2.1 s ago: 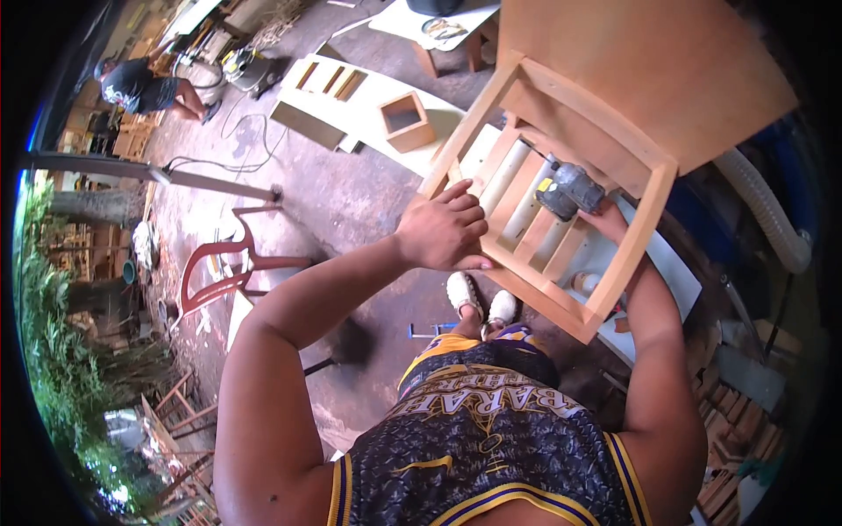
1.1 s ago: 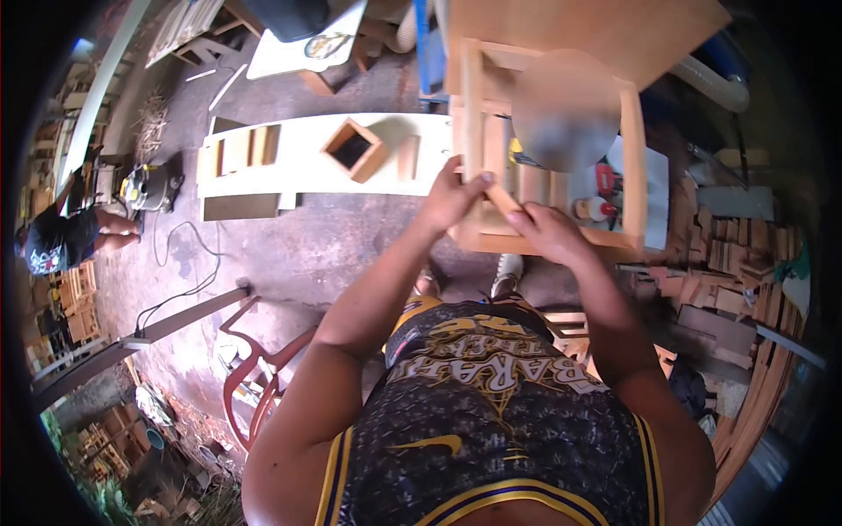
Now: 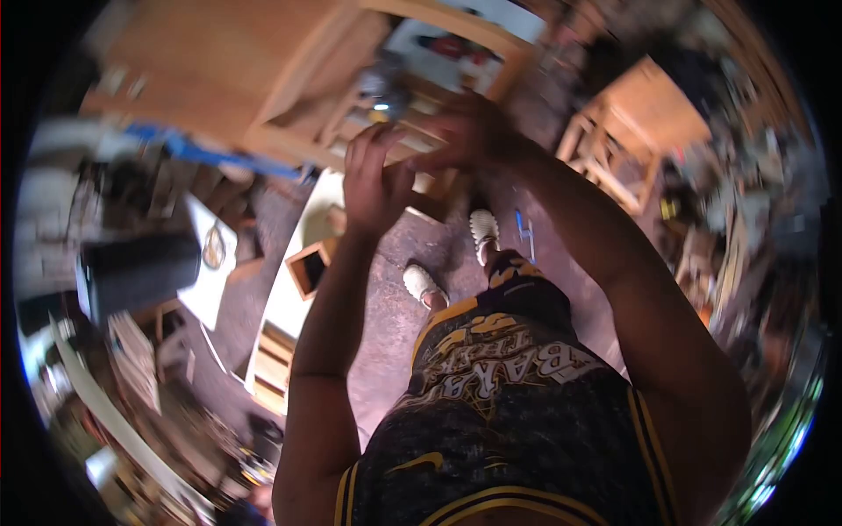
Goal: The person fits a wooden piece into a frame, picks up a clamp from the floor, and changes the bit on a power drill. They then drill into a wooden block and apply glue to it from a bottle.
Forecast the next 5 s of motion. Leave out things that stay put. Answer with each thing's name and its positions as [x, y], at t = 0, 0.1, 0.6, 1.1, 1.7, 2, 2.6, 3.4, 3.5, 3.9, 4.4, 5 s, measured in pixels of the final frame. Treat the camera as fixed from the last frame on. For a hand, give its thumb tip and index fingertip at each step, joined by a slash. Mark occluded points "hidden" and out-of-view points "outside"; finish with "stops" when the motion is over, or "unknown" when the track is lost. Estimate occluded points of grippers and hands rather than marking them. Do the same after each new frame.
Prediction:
blue-handled bar clamp: [526, 231] [526, 231] [526, 231] [526, 234] [519, 230] [513, 230] [511, 230] [522, 57] [530, 46] [515, 18] [486, 12] hidden
short wooden brace: [408, 151] [448, 141] hidden hidden hidden hidden hidden hidden hidden [428, 149] [424, 153] [419, 158]
left hand: [409, 161]/[400, 133] [478, 177]/[471, 148] [435, 178]/[400, 146] [429, 196]/[394, 180] [401, 241]/[354, 233] [399, 232]/[356, 229] [402, 220]/[360, 216] [476, 175]/[456, 141] [481, 173]/[457, 143] [479, 162]/[451, 136] [479, 162]/[447, 138] [326, 259]/[316, 264]
right hand: [432, 170]/[434, 133] [443, 159]/[448, 121] [534, 258]/[540, 256] [532, 238]/[534, 239] [523, 247]/[525, 246] [516, 241]/[517, 241] [516, 241]/[519, 240] [527, 65]/[521, 69] [529, 58]/[527, 62] [513, 31]/[513, 30] [466, 17]/[466, 17] [416, 3]/outside

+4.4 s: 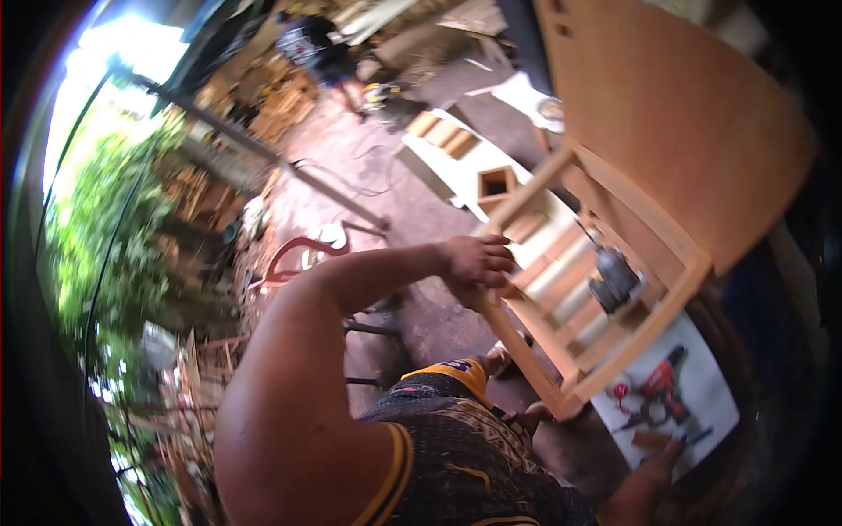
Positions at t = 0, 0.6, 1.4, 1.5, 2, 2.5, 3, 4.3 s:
blue-handled bar clamp: [688, 441] hidden hidden hidden hidden [669, 405] [669, 405] hidden
left hand: [480, 306]/[505, 286] [488, 193]/[489, 186] [497, 194]/[498, 197] [495, 194]/[496, 197] [492, 183]/[491, 187] [472, 205]/[469, 212] [472, 209]/[471, 213] [477, 173]/[475, 176]
right hand: [690, 415]/[692, 416] [684, 331]/[699, 336] [658, 335]/[661, 355] [657, 337]/[662, 351] [648, 316]/[652, 332] [645, 312]/[650, 325] [646, 328]/[659, 332] [661, 331]/[671, 339]

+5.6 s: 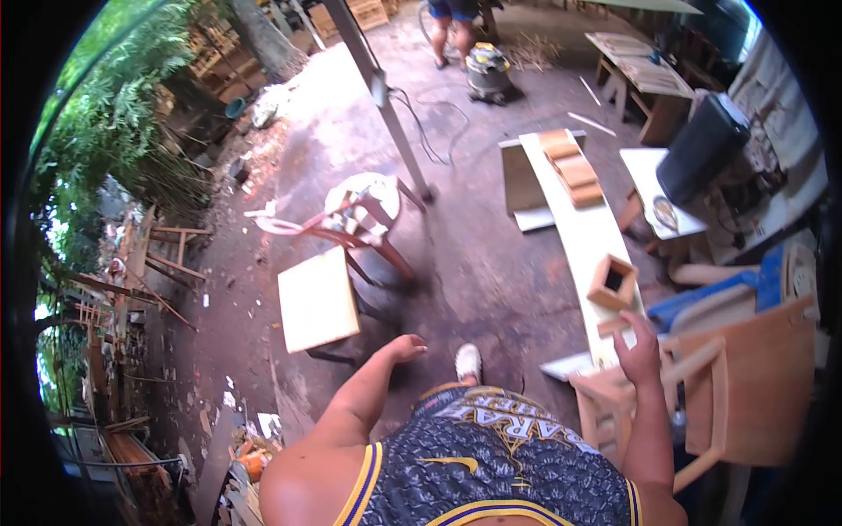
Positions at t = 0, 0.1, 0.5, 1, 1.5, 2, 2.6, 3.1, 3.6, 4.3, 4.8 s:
left hand: [427, 350]/[421, 343] [412, 321]/[408, 315] [411, 280]/[405, 277] [419, 294]/[411, 290] [378, 372]/[372, 369] [424, 308]/[423, 302] [554, 296]/[555, 291] unknown
right hand: [618, 335]/[625, 316] [596, 320]/[602, 300] [594, 284]/[596, 266] [435, 92]/[433, 64] [476, 223]/[474, 209] [509, 289]/[510, 292] [417, 181]/[431, 206] [472, 148]/[477, 158] [575, 266]/[578, 281] [633, 275]/[641, 262] [647, 409]/[661, 394]

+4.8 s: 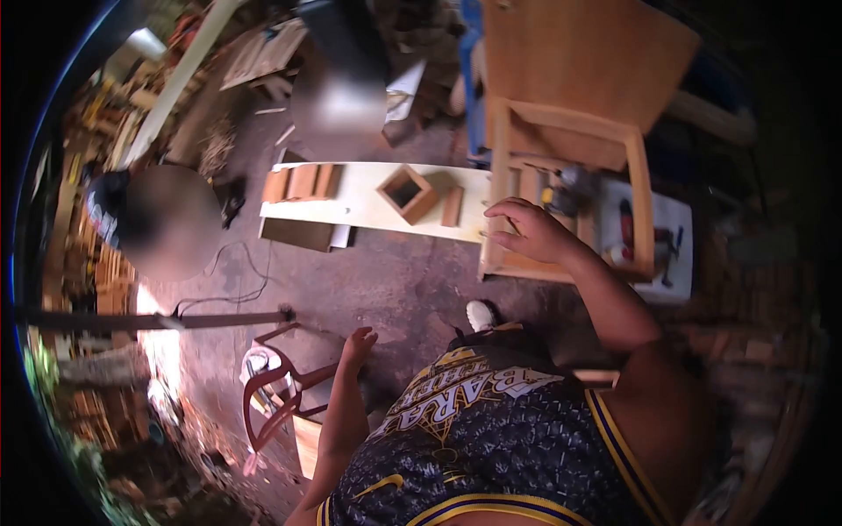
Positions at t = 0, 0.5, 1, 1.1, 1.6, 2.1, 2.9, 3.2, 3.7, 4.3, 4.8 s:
left hand: [376, 337]/[371, 329] [479, 251]/[466, 238] [511, 199]/[502, 213] [516, 202]/[509, 211] [448, 182]/[441, 190] [415, 195]/[416, 197] [406, 191]/[409, 195] [408, 178]/[401, 173] [583, 200]/[576, 205] [625, 228]/[620, 226] [600, 231]/[597, 226]
right hand: [498, 241]/[493, 217] [650, 228]/[649, 226] [661, 178]/[659, 180] [646, 180]/[645, 180] [609, 193]/[612, 189] [607, 191]/[610, 187] [607, 197]/[611, 193] [608, 196]/[613, 192] [622, 191]/[621, 186] [661, 217]/[663, 199] [668, 191]/[662, 191]

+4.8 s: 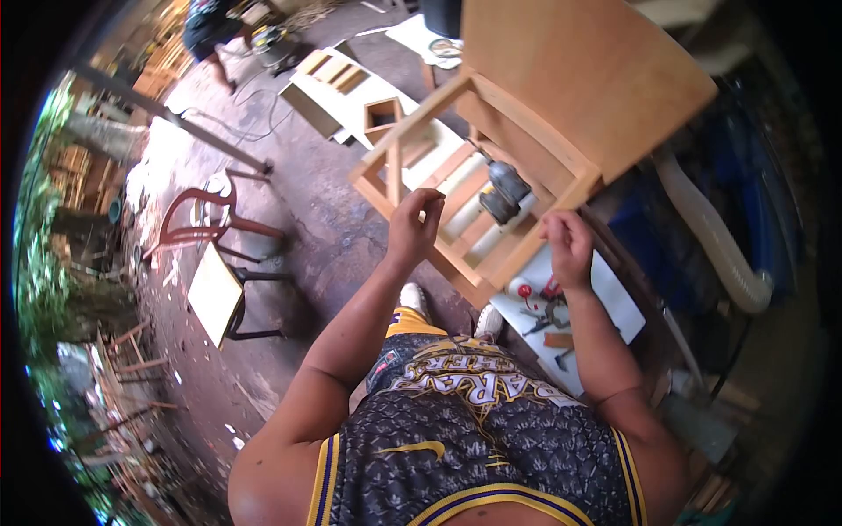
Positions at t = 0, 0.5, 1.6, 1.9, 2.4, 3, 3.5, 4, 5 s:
short wooden brace block: [417, 151] [417, 151] [281, 99] [436, 198] [448, 250] [466, 256] [467, 254] [465, 255] [474, 253]
left hand: [441, 207]/[439, 199] [310, 201]/[311, 203] [303, 210]/[305, 213] [360, 224]/[364, 239] [446, 258]/[429, 268] [442, 248]/[426, 254] stops
right hand: [549, 221]/[544, 218] [376, 140]/[374, 138] [282, 115]/[289, 104] [440, 212]/[428, 186] [446, 262]/[458, 264] [484, 269]/[466, 263] [488, 266]/[477, 260] [474, 268]/[467, 251] [508, 254]/[507, 251]

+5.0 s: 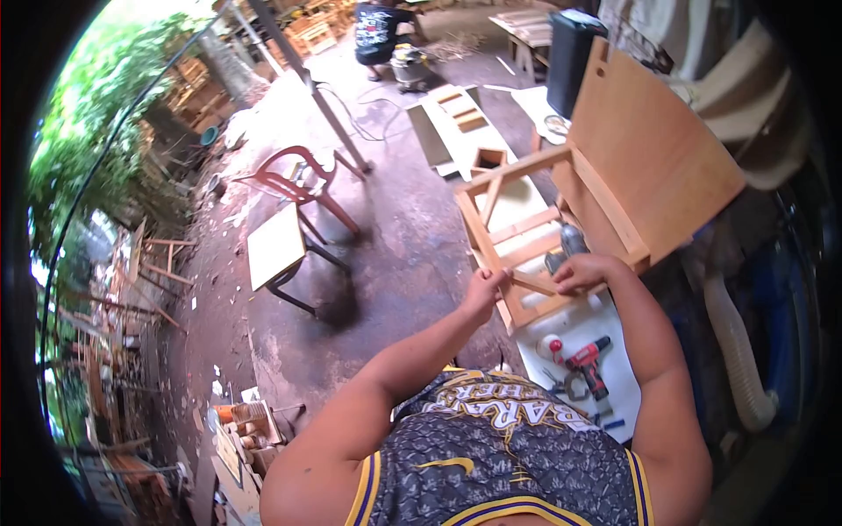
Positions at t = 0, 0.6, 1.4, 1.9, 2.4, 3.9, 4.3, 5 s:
short wooden brace block: [531, 281] [534, 283] [525, 280] [525, 280] [525, 280] [571, 178] stops
left hand: [505, 269]/[495, 275] [507, 270]/[507, 275] [508, 271]/[499, 275] [505, 269]/[496, 272] [509, 271]/[495, 274] [560, 160]/[540, 168] [558, 157]/[547, 167] [546, 154]/[545, 166]
right hand: [558, 292]/[557, 292] [560, 294]/[549, 285] [539, 292]/[534, 282] [540, 293]/[534, 284] [536, 293]/[539, 291] [594, 228]/[598, 219] [591, 230]/[593, 222] [591, 172]/[582, 176]

